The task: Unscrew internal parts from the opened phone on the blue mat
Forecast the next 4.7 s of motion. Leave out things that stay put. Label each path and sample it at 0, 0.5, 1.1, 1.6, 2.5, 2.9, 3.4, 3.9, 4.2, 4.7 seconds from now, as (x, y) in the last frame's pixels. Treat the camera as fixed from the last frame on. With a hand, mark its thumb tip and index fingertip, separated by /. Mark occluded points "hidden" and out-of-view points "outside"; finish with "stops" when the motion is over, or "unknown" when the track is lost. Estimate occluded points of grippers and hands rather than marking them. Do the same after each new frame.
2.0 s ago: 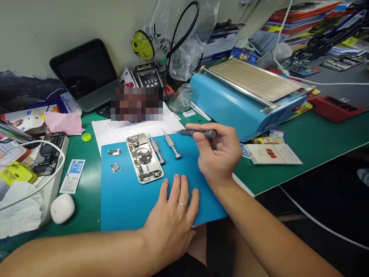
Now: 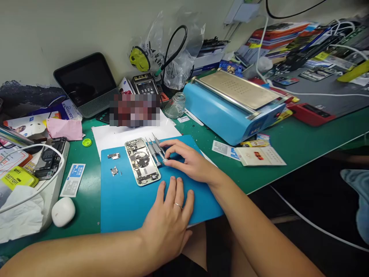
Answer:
silver precision screwdriver: hidden (165, 145) (196, 138) (184, 144) (176, 153) (204, 150) (215, 175) (206, 172) stops
left hand: (193, 228)/(192, 191) (192, 227)/(191, 190) (193, 229)/(192, 191) (193, 230)/(192, 192) (203, 236)/(193, 192) (197, 205)/(198, 210) (197, 203)/(197, 199) (197, 197)/(195, 196) (198, 193)/(197, 202) (194, 190)/(196, 198)
right hand: (165, 161)/(166, 161) (175, 146)/(172, 147) (215, 121)/(202, 128) (176, 140)/(185, 128) (172, 151)/(176, 139) (208, 140)/(217, 132) (224, 167)/(227, 156) (214, 165)/(220, 155) stops

